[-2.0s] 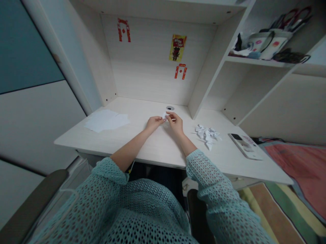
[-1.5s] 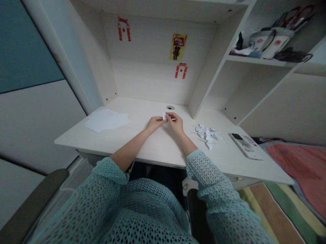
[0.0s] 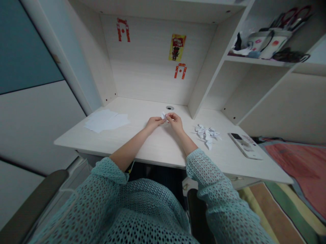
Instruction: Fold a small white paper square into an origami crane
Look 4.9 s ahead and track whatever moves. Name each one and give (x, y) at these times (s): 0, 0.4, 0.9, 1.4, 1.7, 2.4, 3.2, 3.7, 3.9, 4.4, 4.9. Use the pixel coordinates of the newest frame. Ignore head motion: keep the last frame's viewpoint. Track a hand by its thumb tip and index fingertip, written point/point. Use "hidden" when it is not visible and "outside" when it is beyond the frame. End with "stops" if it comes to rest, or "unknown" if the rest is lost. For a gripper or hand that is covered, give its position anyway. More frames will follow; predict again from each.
left hand: (167, 120)/(164, 124) (166, 119)/(165, 121) (164, 114)/(163, 120) (164, 114)/(163, 120) (165, 114)/(164, 121) (167, 117)/(165, 122) (164, 116)/(164, 119) (165, 116)/(164, 119) (164, 116)/(164, 118) (165, 117)/(164, 119) (166, 118)/(165, 120)

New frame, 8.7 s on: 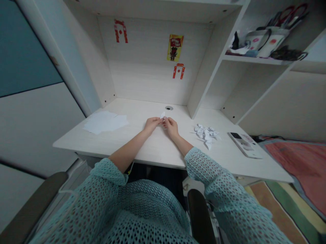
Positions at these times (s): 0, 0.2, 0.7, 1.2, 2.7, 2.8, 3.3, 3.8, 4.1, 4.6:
left hand: (164, 119)/(163, 122) (165, 120)/(164, 122) (164, 118)/(163, 120) (161, 116)/(161, 116) (161, 116)/(161, 115) (163, 116)/(164, 117) (162, 114)/(162, 118) (164, 117)/(164, 118) stops

